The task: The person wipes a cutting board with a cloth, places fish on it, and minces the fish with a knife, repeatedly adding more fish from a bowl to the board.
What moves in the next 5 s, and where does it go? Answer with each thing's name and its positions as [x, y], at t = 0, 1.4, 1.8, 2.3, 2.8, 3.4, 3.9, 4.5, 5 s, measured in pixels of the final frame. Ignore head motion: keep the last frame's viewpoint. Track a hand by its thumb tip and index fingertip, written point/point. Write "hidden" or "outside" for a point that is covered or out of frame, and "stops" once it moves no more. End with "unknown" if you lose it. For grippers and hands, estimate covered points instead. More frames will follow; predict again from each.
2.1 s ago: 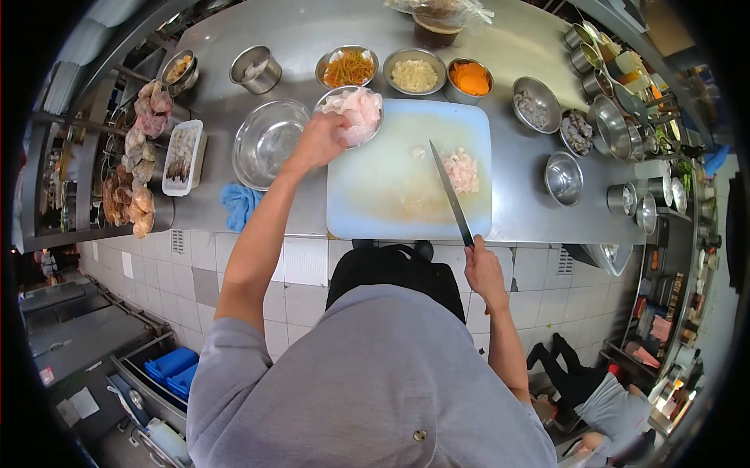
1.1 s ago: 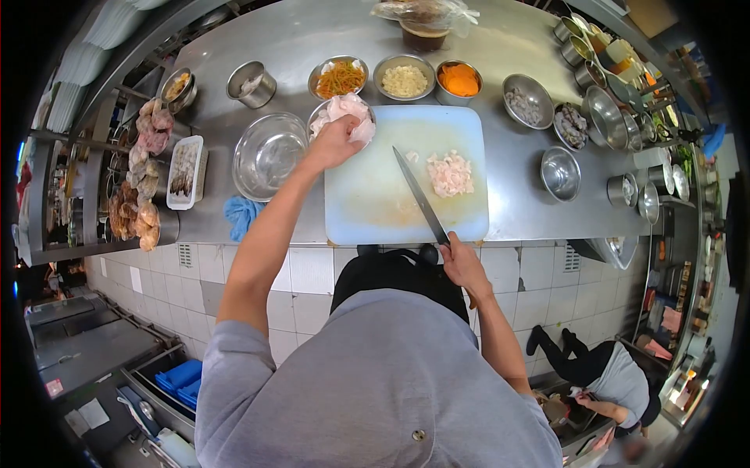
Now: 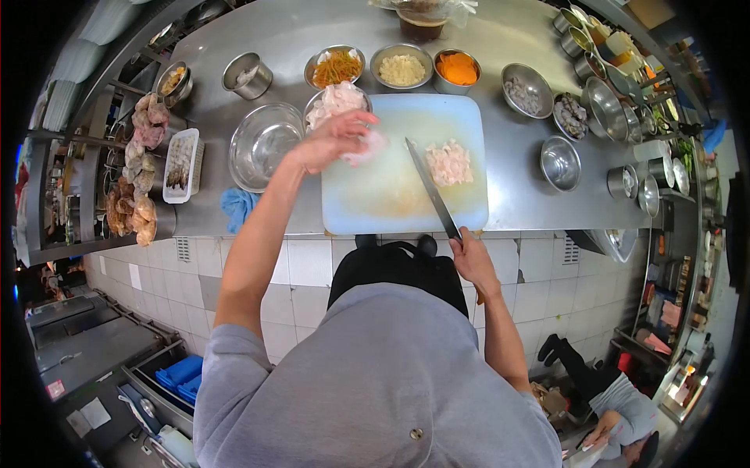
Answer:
long kitchen knife: [436, 197] [414, 206] [419, 199] [416, 213] [400, 203] [443, 181] [455, 198] [459, 201] [460, 205]
piece of raw fish: [364, 147] [391, 208] [392, 204] [389, 207] [388, 210] [403, 200] [410, 191] [412, 182] [402, 188]
left hand: [364, 150]/[378, 125] [399, 212]/[397, 202] [394, 213]/[387, 203] [390, 210]/[389, 205] [391, 210]/[390, 204] [394, 206]/[399, 193] [403, 191]/[407, 185] [416, 186]/[408, 172] [394, 206]/[388, 194]
right hand: [453, 240]/[459, 237] [465, 242]/[456, 224] [459, 230]/[459, 220] [459, 243]/[460, 233] [437, 231]/[438, 220] [472, 219]/[474, 212] [485, 240]/[489, 233] [487, 246]/[490, 237] [490, 251]/[494, 245]

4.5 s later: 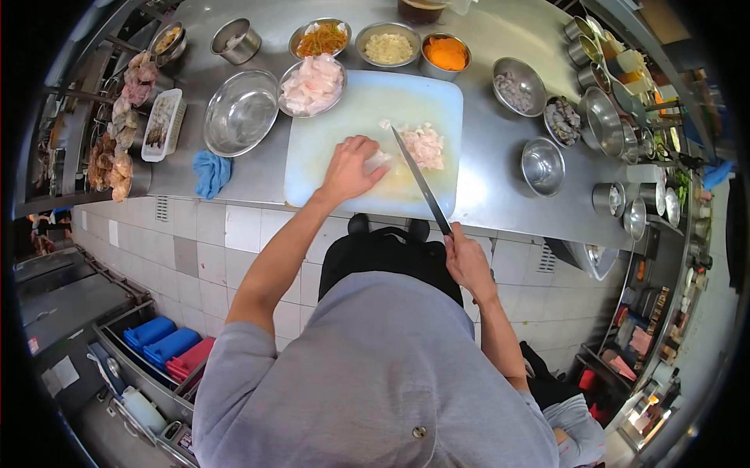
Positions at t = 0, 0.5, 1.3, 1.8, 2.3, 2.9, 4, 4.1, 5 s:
long kitchen knife: [424, 187] [424, 192] [421, 194] [399, 176] [410, 193] [396, 179] [385, 185] [376, 175] [376, 180]
piece of raw fish: [376, 161] [366, 167] [377, 166] [381, 167] [376, 169] [372, 173] [371, 168] [370, 167] [365, 174]
left hand: [380, 167]/[374, 151] [354, 184]/[350, 171] [381, 167]/[379, 159] [382, 167]/[383, 160] [376, 171]/[376, 162] [371, 176]/[368, 166] [365, 183]/[366, 172] [365, 183]/[365, 172] [358, 189]/[355, 180]
right hand: [447, 239]/[452, 229] [450, 244]/[456, 239] [449, 242]/[453, 237] [430, 228]/[431, 213] [448, 247]/[448, 232] [431, 228]/[433, 217] [427, 233]/[423, 218] [415, 221]/[414, 209] [415, 225]/[413, 213]

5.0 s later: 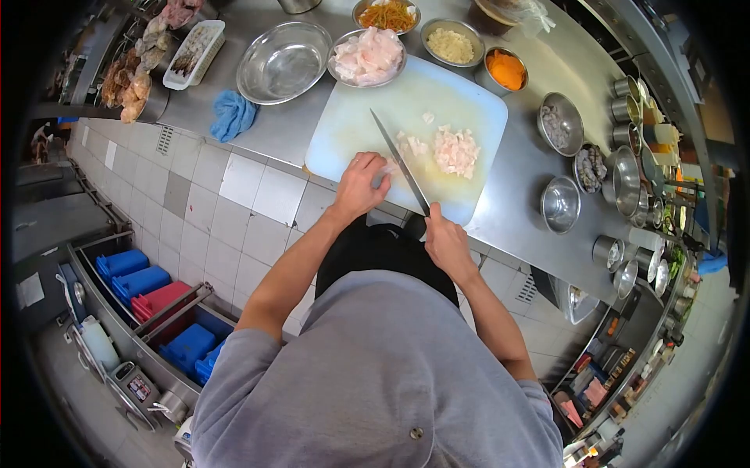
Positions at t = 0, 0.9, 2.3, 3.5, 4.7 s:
long kitchen knife: [405, 171] [402, 191] [439, 168] [408, 183] [420, 194]
piece of raw fish: [396, 161] [401, 152] [414, 149] [414, 149] hidden
piece of raw fish: hidden hidden hidden [376, 51] [390, 177]
left hand: [386, 174]/[386, 164] [378, 178]/[381, 172] [411, 164]/[417, 148] [371, 58]/[372, 40] [393, 174]/[395, 168]
right hand: [432, 226]/[433, 214] [434, 245]/[437, 232] [450, 225]/[458, 218] [435, 230]/[439, 221] [450, 243]/[454, 235]

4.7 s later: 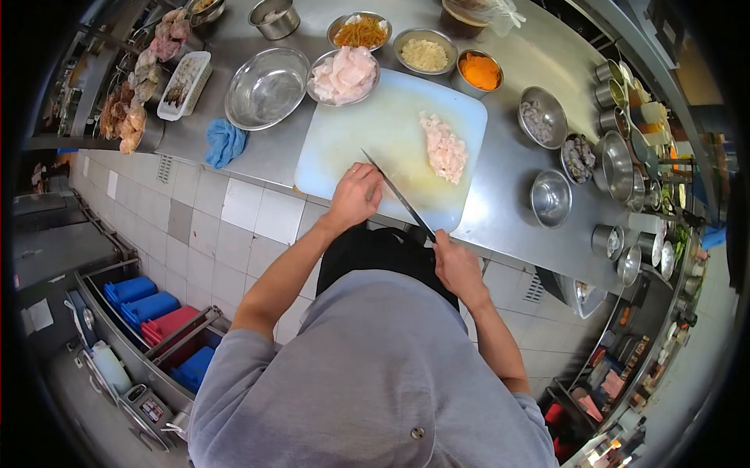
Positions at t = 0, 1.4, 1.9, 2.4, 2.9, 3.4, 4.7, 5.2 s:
long kitchen knife: [404, 202] [442, 182] [436, 194] [439, 199] [436, 200] [425, 202] [411, 186] [398, 180]
piece of raw fish: [374, 188] [397, 179] [389, 166] [393, 178] [387, 169] stops
left hand: [377, 186]/[378, 179] [382, 175]/[404, 167] [372, 168]/[387, 156] [382, 183]/[398, 166] [377, 180]/[377, 165] [389, 170]/[393, 159] [381, 178]/[384, 169] [381, 180]/[383, 173]
right hand: [438, 248]/[441, 239] [455, 233]/[463, 227] [452, 243]/[460, 237] [454, 247]/[461, 242] [450, 251]/[458, 245] [448, 253]/[453, 242] [436, 237]/[440, 227] [428, 230]/[430, 217]

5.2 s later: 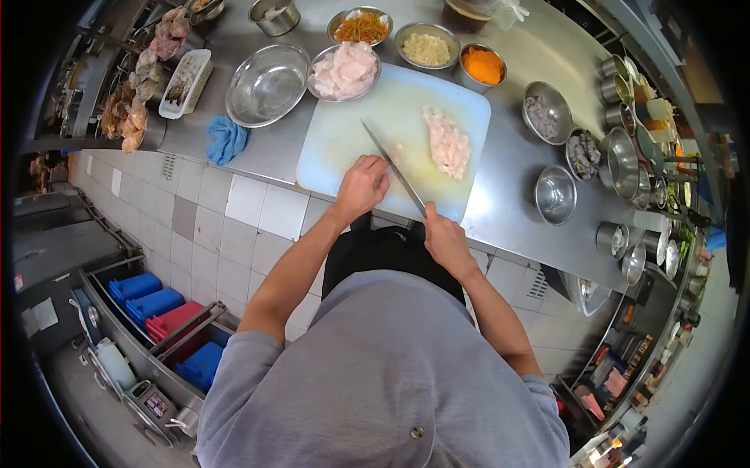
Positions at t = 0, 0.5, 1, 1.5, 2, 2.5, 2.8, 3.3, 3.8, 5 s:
long kitchen knife: [400, 175] [405, 197] [406, 203] [393, 185] [384, 179] [402, 189] [391, 200] [443, 170] [393, 192] [425, 191]
piece of raw fish: hidden hidden hidden hidden hidden hidden hidden [352, 70] [350, 67] [387, 174]
left hand: [382, 175]/[385, 169] [380, 181]/[383, 176] [375, 184]/[378, 177] [370, 188]/[372, 180] [368, 188]/[371, 181] [365, 189]/[382, 172] [351, 164]/[368, 141] [350, 78]/[344, 66] [344, 71]/[340, 61] [385, 175]/[383, 165]
right hand: [430, 227]/[432, 213] [435, 243]/[437, 231] [438, 251]/[441, 233] [426, 237]/[427, 222] [418, 231]/[417, 214] [439, 237]/[443, 219] [423, 241]/[425, 229] [452, 225]/[457, 222] [424, 240]/[428, 236] [450, 241]/[456, 239]

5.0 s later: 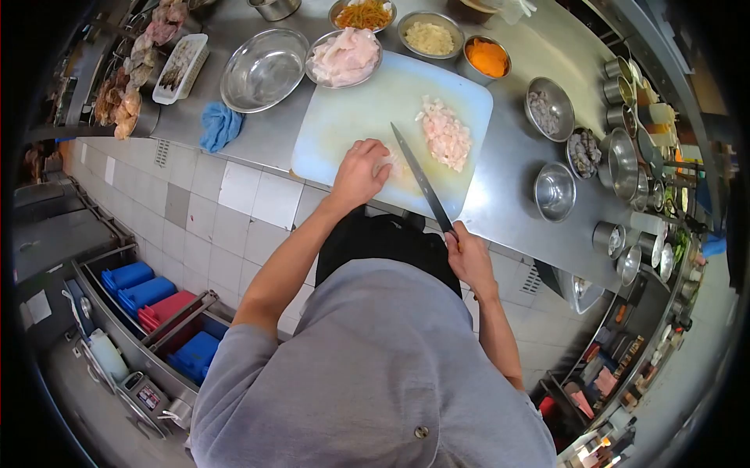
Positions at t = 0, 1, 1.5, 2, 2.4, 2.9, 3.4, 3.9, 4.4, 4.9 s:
long kitchen knife: [424, 183] [404, 161] [424, 190] [401, 166] [412, 185] [398, 169] [390, 179] [393, 193] [387, 176] [442, 185]
left hand: [384, 165]/[382, 155] [383, 166]/[382, 155] [383, 167]/[383, 157] [378, 169]/[375, 161] [379, 167]/[379, 160] [358, 174]/[362, 161] [365, 180]/[373, 170] [367, 185]/[370, 177] [362, 188]/[366, 173] [385, 164]/[388, 147]
right hand: [448, 235]/[454, 232] [436, 206]/[440, 199] [464, 233]/[461, 221] [436, 210]/[441, 203] [456, 232]/[452, 219] [432, 215]/[437, 206] [423, 223]/[427, 215] [427, 237]/[431, 228] [422, 224]/[429, 217] [455, 241]/[463, 236]

